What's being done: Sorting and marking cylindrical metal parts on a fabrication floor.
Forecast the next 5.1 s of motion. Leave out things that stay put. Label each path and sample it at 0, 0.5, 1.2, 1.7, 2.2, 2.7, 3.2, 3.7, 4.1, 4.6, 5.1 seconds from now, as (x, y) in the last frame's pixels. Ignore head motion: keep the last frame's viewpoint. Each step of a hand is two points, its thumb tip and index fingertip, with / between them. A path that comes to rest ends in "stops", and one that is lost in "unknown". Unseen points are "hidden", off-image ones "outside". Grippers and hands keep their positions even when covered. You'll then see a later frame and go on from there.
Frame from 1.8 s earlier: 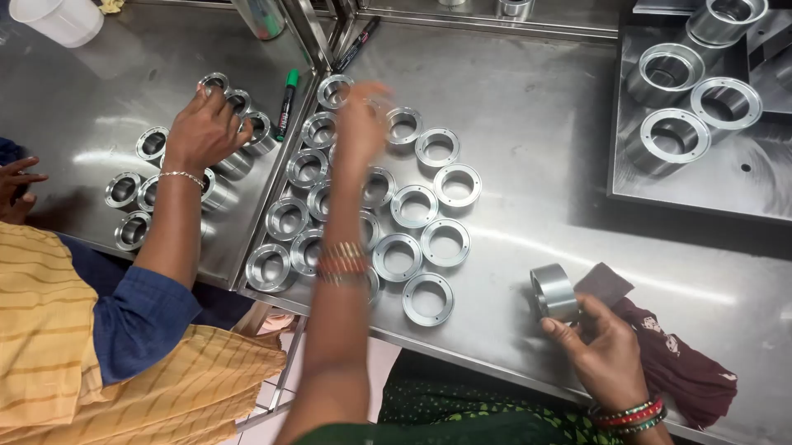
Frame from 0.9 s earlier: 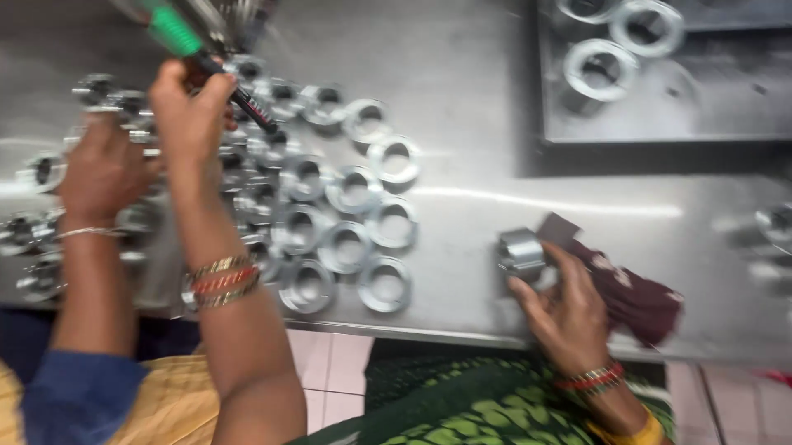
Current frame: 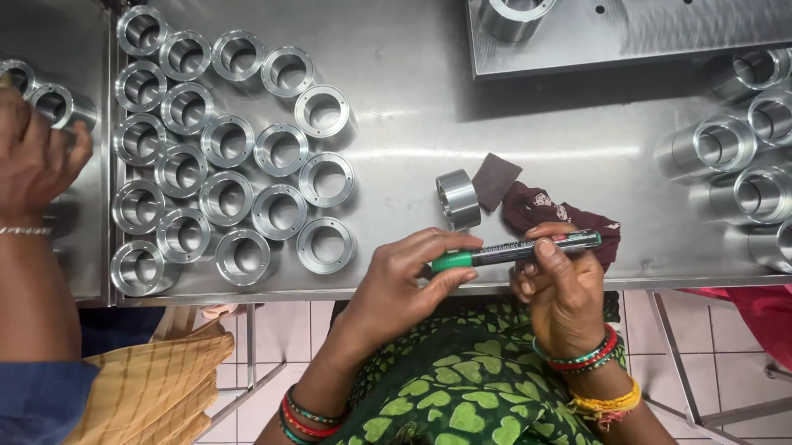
black marker pen with green end: (520, 251) (582, 237) (538, 205) (541, 187) (642, 178) (533, 213) (544, 210) (418, 227) (481, 163) (481, 145) (468, 158)
green marker cap: (450, 261) hidden hidden hidden hidden hidden (430, 245) (432, 248) stops
shiny steel ring: (458, 200) (458, 200) (451, 202) (454, 199) (460, 209) (472, 217) (480, 222) (493, 237) (503, 249) (499, 236) (485, 240)
left hand: (477, 283)/(481, 248) (538, 296)/(527, 309) (447, 228)/(439, 206) (469, 223)/(465, 212) (460, 225)/(459, 219) (463, 229)/(468, 225) (475, 251)/(479, 234) (458, 269)/(453, 226) (476, 278)/(486, 249) (471, 266)/(483, 246) (472, 271)/(478, 246)
right hand: (543, 244)/(530, 238) (551, 243)/(542, 262) (492, 197)/(494, 194) (497, 181)/(499, 179) (600, 162)/(592, 160) (495, 218)/(509, 181) (516, 205)/(524, 176) (390, 258)/(397, 197) (470, 171)/(433, 170) (478, 143)/(433, 155) (446, 164)/(426, 161)

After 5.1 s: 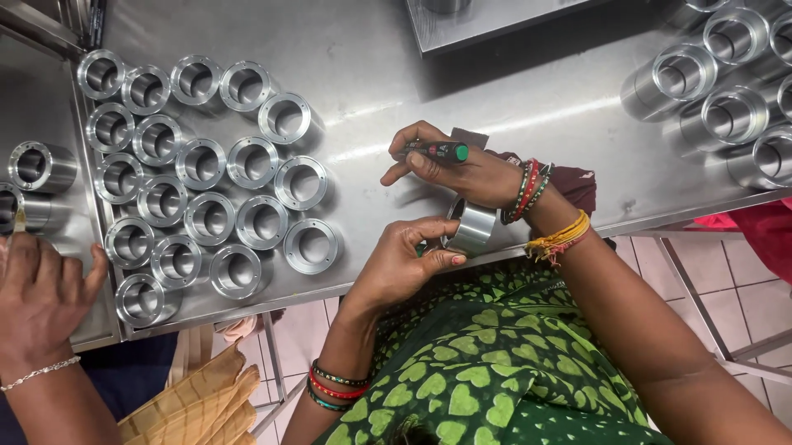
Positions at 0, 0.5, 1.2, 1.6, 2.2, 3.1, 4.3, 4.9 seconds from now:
black marker pen with green end: (432, 152) (435, 154) (534, 155) (549, 8) (545, 208) (567, 210) (531, 206) (542, 201)
shiny steel ring: (470, 227) (476, 227) (483, 150) (528, 18) outside stops
shiny steel ring: (445, 5) (445, 5) (445, 5) (445, 5) (426, 21) (454, 211) (490, 223) (498, 222)
maroon cloth rag: (570, 188) (570, 188) (570, 188) (570, 188) (570, 188) (523, 186) (482, 176) (488, 170)
left hand: (463, 261)/(465, 234) (459, 267)/(470, 242) (444, 217)/(446, 169) (416, 162)/(419, 151) (430, 64)/(433, 38) (459, 230)/(459, 211) (488, 256)/(490, 237) (490, 264)/(494, 236)
right hand: (413, 160)/(394, 159) (412, 162)/(396, 158) (474, 187)/(504, 108) (524, 62)/outside (519, 214)/(531, 180) (543, 210)/(538, 198) (514, 214)/(511, 178) (501, 204)/(514, 178)

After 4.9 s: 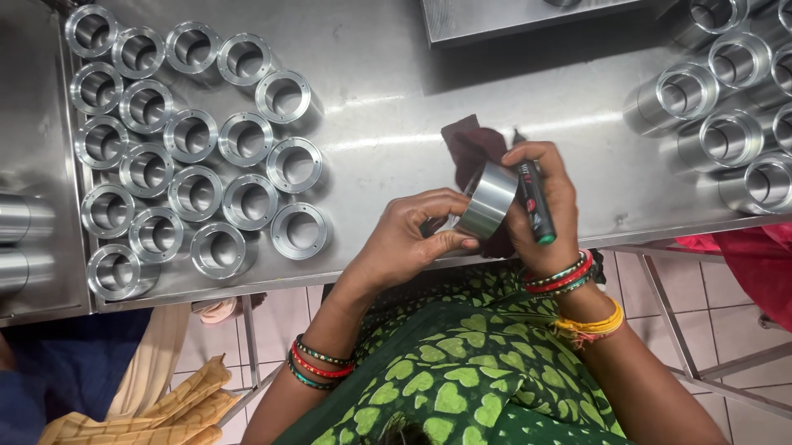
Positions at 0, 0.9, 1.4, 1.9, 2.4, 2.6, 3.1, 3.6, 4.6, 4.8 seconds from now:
black marker pen with green end: (532, 189) (534, 189) (529, 188) (525, 183) (514, 184) (513, 183) (518, 195) (516, 191) (556, 193) (582, 196)
shiny steel ring: (488, 200) (488, 200) (485, 202) (479, 200) (468, 198) (469, 198) (474, 201) (471, 200) (460, 204) (463, 209)
maroon cloth rag: (483, 151) (483, 149) (478, 152) (471, 149) (465, 147) (462, 149) (455, 161) (468, 157) (514, 210) (540, 221)
left hand: (477, 244)/(483, 219) (481, 246)/(485, 221) (480, 251)/(485, 223) (470, 242)/(477, 219) (473, 247)/(473, 222) (475, 247)/(473, 222) (475, 254)/(475, 225) (476, 245)/(473, 227) (468, 245)/(463, 227) (464, 251)/(460, 224)
right hand: (493, 190)/(507, 165) (505, 195)/(510, 166) (513, 198)/(505, 162) (495, 192)/(499, 160) (500, 190)/(493, 157) (498, 191)/(489, 158) (478, 184)/(483, 163) (495, 198)/(493, 170) (515, 190)/(524, 170) (553, 190)/(571, 168)

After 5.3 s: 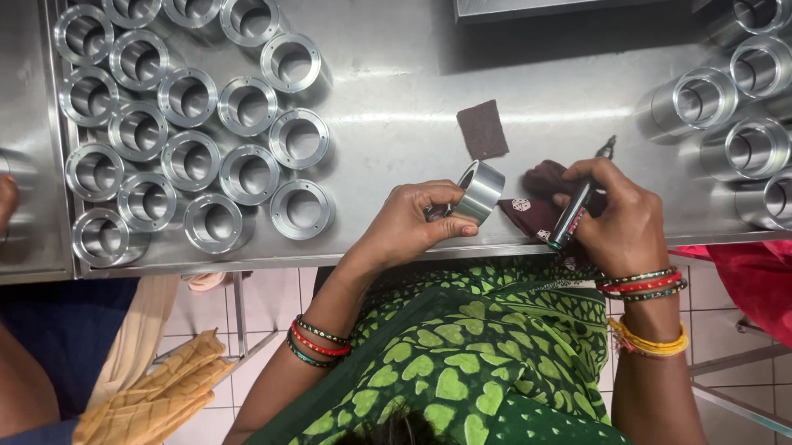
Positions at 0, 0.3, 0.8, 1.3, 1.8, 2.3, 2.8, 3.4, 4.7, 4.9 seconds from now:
black marker pen with green end: (580, 198) (582, 193) (509, 211) (514, 233) (556, 176) (508, 227) (506, 219) (506, 214) (554, 211) (539, 214)
shiny steel ring: (478, 193) (468, 193) (456, 200) (448, 199) (443, 210) (437, 205) (442, 202) (469, 191) (483, 198) (482, 202)
maroon cloth rag: (541, 205) (542, 209) (471, 196) (464, 219) (520, 202) (533, 176) stops
left hand: (474, 235)/(476, 216) (474, 235)/(475, 216) (469, 242)/(472, 220) (464, 239)/(469, 225) (456, 248)/(461, 225) (457, 229)/(461, 212) (455, 214)/(456, 204) (460, 208)/(457, 203) (474, 236)/(473, 214) (473, 241)/(472, 220)
right hand: (551, 204)/(569, 176) (561, 192)/(571, 172) (498, 224)/(480, 217) (490, 248)/(476, 252) (546, 186)/(554, 158) (475, 230)/(502, 205) (474, 229)/(498, 195) (473, 227)/(500, 192) (514, 213)/(546, 185) (504, 216)/(526, 195)

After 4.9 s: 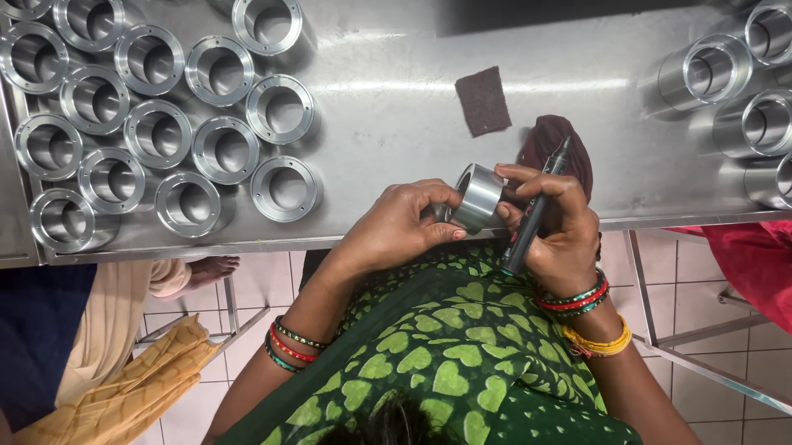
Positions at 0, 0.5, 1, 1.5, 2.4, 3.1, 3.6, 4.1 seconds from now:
black marker pen with green end: (536, 208) (550, 209) (555, 209) (527, 197) (511, 213) (557, 192) (551, 213) (548, 215)
shiny steel ring: (478, 198) (449, 181) (402, 159) (356, 137) stops
shiny steel ring: hidden hidden outside outside (479, 207) (494, 2) outside outside
maroon cloth rag: (557, 155) (557, 155) (557, 155) (516, 190) (515, 172) (521, 208) (527, 223) (536, 221)
left hand: (466, 235)/(465, 213) (447, 218)/(444, 192) (385, 77)/(379, 64) outside (473, 227)/(476, 208) (476, 69)/(467, 45) outside outside
right hand: (498, 209)/(523, 187) (518, 203)/(535, 191) (528, 199)/(543, 187) (518, 204)/(525, 171) (471, 209)/(486, 193) (524, 185)/(546, 159) (521, 205)/(539, 182) (521, 209)/(535, 187)

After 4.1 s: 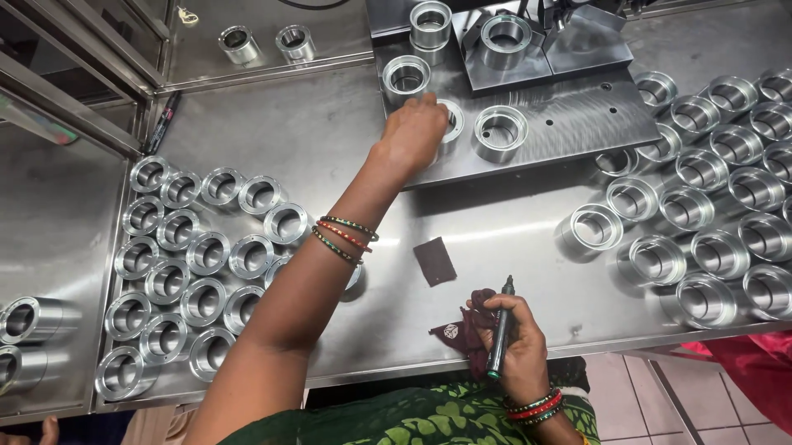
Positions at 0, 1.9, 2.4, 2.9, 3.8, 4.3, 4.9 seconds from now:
black marker pen with green end: (501, 329) hidden hidden (508, 308) (428, 299) (481, 301) (498, 297)
shiny steel ring: (445, 121) (291, 14) (291, 4) (283, 3) hidden hidden hidden
shiny steel ring: (406, 79) (406, 79) (406, 79) (419, 77) (437, 212) (449, 304) (444, 297)
maroon cloth rag: (473, 333) hidden hidden (477, 314) (414, 270) (452, 274) (472, 301)
left hand: (423, 135)/(435, 123) (299, 41)/(296, 29) (302, 31)/(297, 15) (412, 101)/(415, 92) (414, 292)/(421, 279) (433, 339)/(441, 321) (441, 328)/(444, 305)

